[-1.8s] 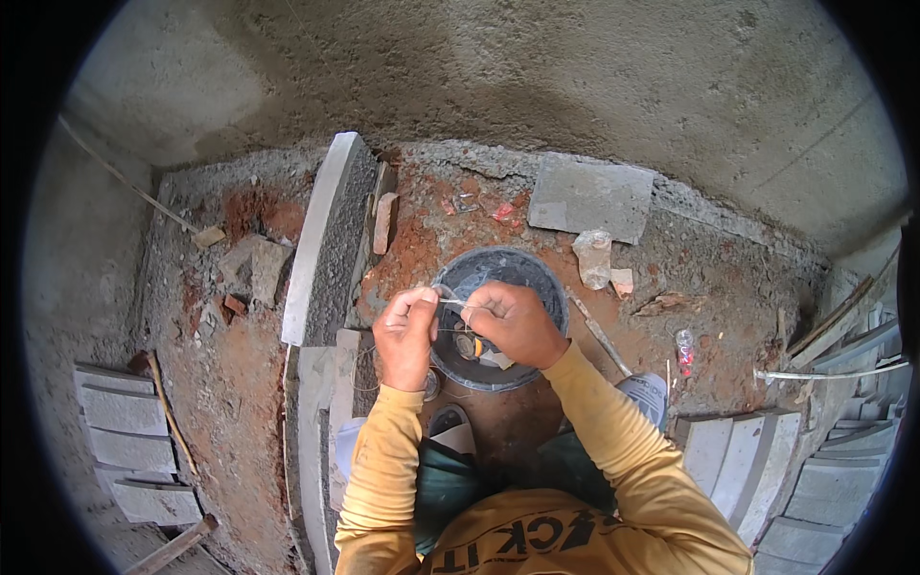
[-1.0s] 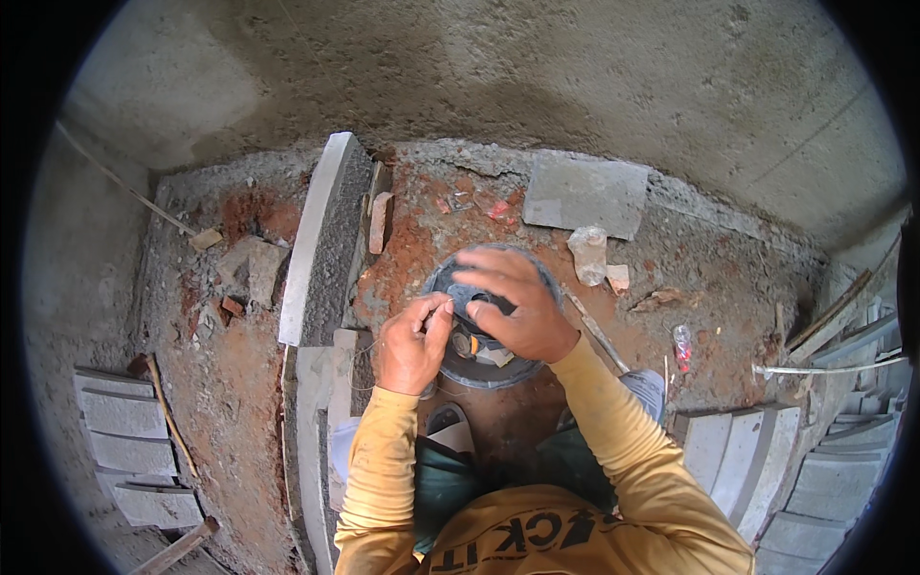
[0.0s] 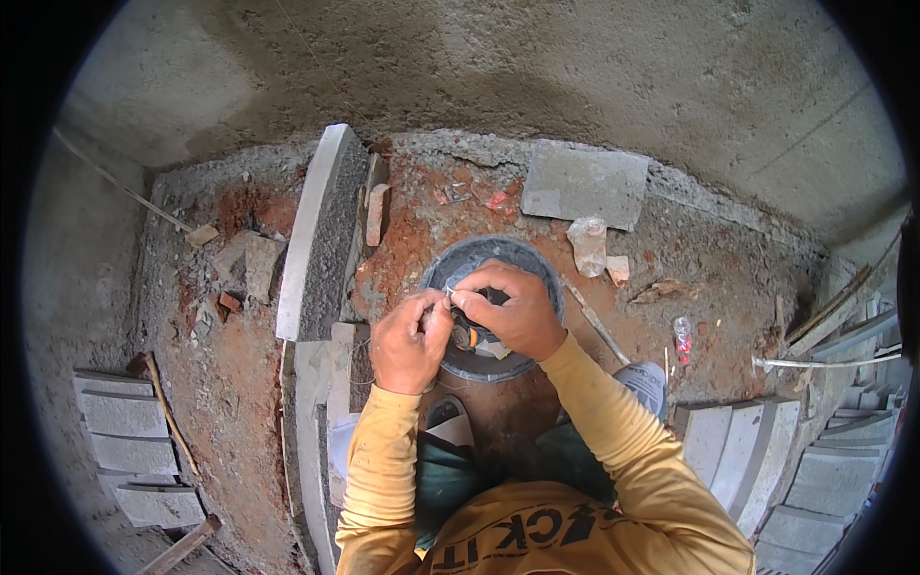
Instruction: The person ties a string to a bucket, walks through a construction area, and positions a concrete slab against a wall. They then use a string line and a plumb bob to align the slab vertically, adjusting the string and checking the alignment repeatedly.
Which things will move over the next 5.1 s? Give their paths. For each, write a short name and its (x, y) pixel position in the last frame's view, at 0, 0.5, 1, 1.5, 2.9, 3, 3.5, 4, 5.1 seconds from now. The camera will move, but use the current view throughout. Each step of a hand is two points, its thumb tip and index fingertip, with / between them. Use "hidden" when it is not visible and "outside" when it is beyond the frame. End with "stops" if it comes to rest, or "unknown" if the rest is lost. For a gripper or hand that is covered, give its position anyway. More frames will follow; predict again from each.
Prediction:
thin white string: (448, 295) (448, 300) (450, 296) (470, 317) (463, 308) (461, 309) (455, 303) (472, 288) (453, 293)
left hand: (445, 304)/(438, 298) (440, 304)/(447, 305) (448, 305)/(442, 291) (459, 321)/(456, 313) (453, 312)/(450, 304) (450, 313)/(448, 303) (445, 311)/(442, 305) (460, 315)/(458, 292) (403, 282)/(443, 276)
right hand: (464, 300)/(463, 290) (465, 310)/(457, 299) (464, 302)/(460, 293) (470, 312)/(467, 317) (469, 299)/(463, 303) (468, 299)/(463, 302) (464, 300)/(463, 299) (478, 279)/(471, 279) (463, 292)/(460, 291)

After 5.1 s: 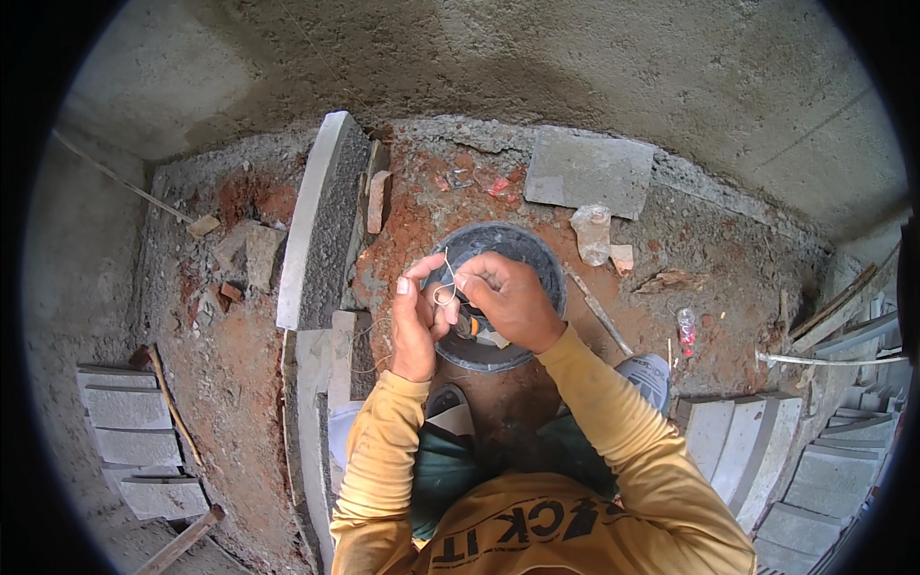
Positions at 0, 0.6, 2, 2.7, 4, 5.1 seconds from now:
thin white string: (451, 282) (431, 282) (457, 286) (466, 292) (464, 278) (429, 285)
left hand: (400, 270)/(442, 264) (385, 267)/(393, 259) (456, 285)/(444, 248) (446, 281)/(456, 282) (456, 287)/(465, 281) (418, 281)/(422, 287)
right hand: (462, 281)/(459, 280) (470, 287)/(469, 287) (480, 289)/(480, 282) (480, 287)/(484, 280) (474, 283)/(474, 277) (442, 291)/(445, 286)

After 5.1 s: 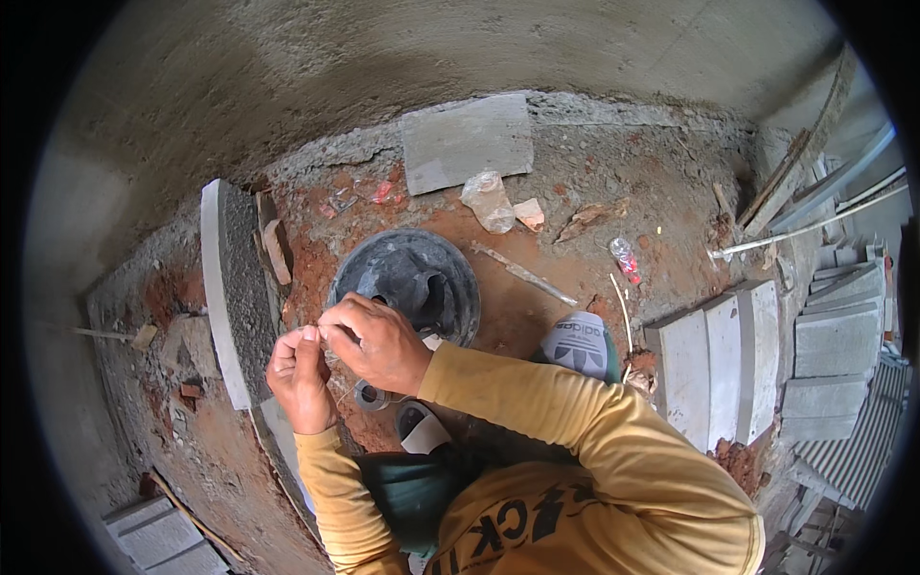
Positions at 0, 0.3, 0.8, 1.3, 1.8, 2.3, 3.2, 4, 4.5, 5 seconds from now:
thin white string: (318, 331) (382, 298) hidden hidden hidden hidden hidden hidden hidden hidden
left hand: (308, 330)/(316, 334) (375, 293)/(376, 300) (374, 313)/(354, 293) (351, 276)/(336, 264) (678, 174)/(648, 165) (732, 167)/(725, 161) (827, 302)/(823, 296) (844, 436)/(841, 432) (815, 474)/(814, 471) (807, 505)/(806, 503)
right hand: (328, 333)/(330, 327) (468, 194)/(462, 189) (543, 268)/(534, 270) outside outside (780, 522)/(761, 534) (793, 563)/(786, 561) (784, 544)/(777, 544) (776, 565)/(768, 565) outside

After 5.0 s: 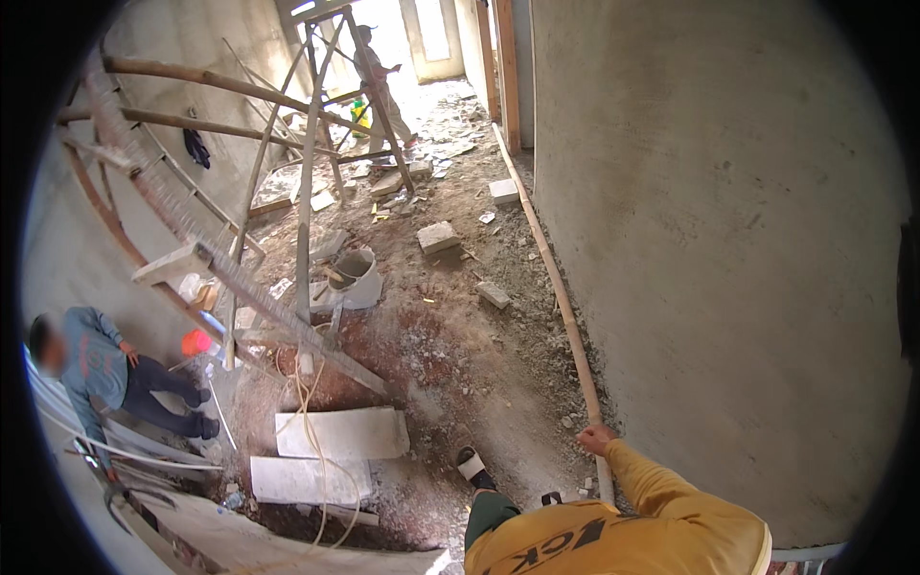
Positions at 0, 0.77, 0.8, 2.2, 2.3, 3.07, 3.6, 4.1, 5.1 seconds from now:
left hand: (452, 543)/(450, 542) (415, 346)/(414, 355) (422, 350)/(421, 359) (423, 187)/(420, 192) (422, 184)/(418, 189) (416, 137)/(416, 140) (426, 131)/(426, 134) (422, 107)/(422, 111) (442, 76)/(439, 77)
right hand: (579, 438)/(582, 440) (578, 314)/(584, 321) (574, 288)/(582, 297) (489, 131)/(493, 136) (477, 127)/(481, 132) (499, 140)/(502, 143) (463, 94)/(466, 98) (479, 96)/(480, 99) (467, 64)/(467, 67)

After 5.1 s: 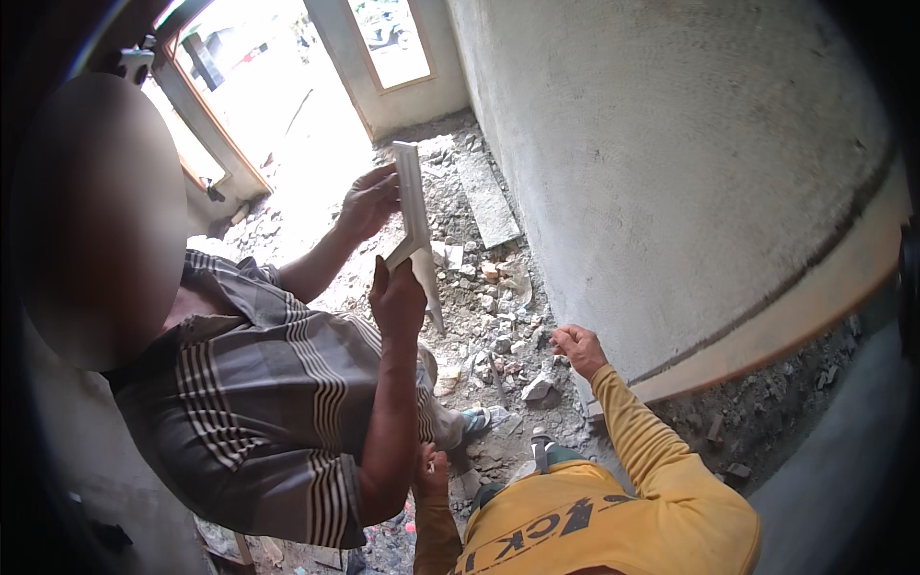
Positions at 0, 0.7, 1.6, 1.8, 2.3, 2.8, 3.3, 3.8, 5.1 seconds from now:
hammer with dark handle: hidden (503, 368) (501, 368) (526, 377) (586, 400) (539, 398) (460, 498) outside hidden
left hand: (443, 455)/(430, 445) (461, 491)/(450, 486) (485, 503)/(476, 497) (502, 511)/(493, 506) (472, 540)/(469, 543) (542, 574)/(547, 574) outside outside unknown
right hand: (556, 333)/(552, 339) (532, 401)/(535, 407) (500, 383)/(507, 385) (527, 401)/(535, 405) (588, 415)/(595, 417) (539, 414)/(542, 407) (465, 518)/(466, 511) outside outside

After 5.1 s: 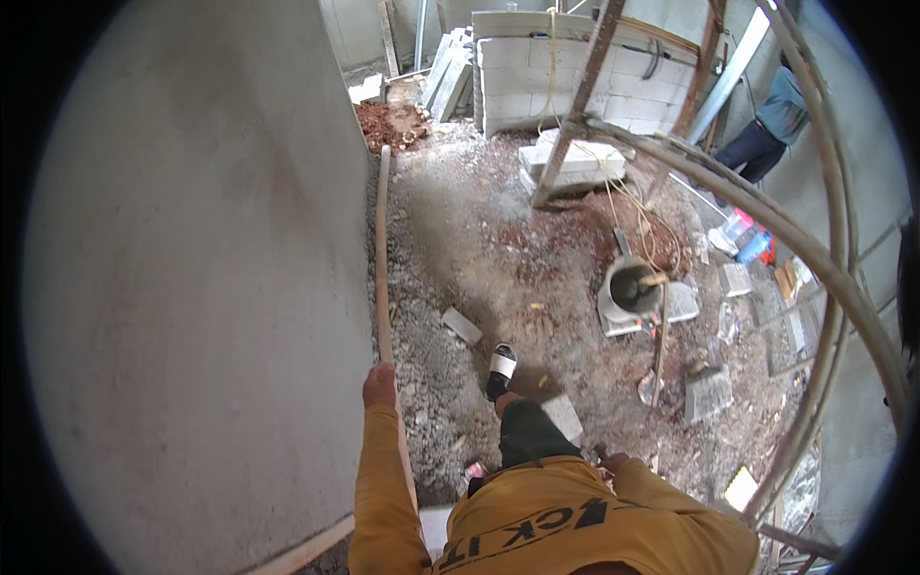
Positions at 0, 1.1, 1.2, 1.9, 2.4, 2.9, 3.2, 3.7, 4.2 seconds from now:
hammer with dark handle: hidden hidden hidden (450, 80) (449, 76) (447, 71) (454, 83) (457, 84) (416, 56)
left hand: (386, 369)/(384, 367) (352, 154)/(353, 159) (354, 140)/(355, 147) (385, 163)/(384, 167) (360, 101)/(360, 109) (383, 109)/(381, 115) (386, 115)/(383, 120) (391, 119)/(388, 123) (370, 48)/(369, 50)
right hand: (594, 468)/(598, 473) (518, 205)/(525, 210) (518, 205)/(524, 213) (445, 81)/(452, 86) (441, 71)/(456, 79) (441, 68)/(454, 74) (449, 81)/(455, 83) (450, 84)/(456, 83) (411, 55)/(414, 60)

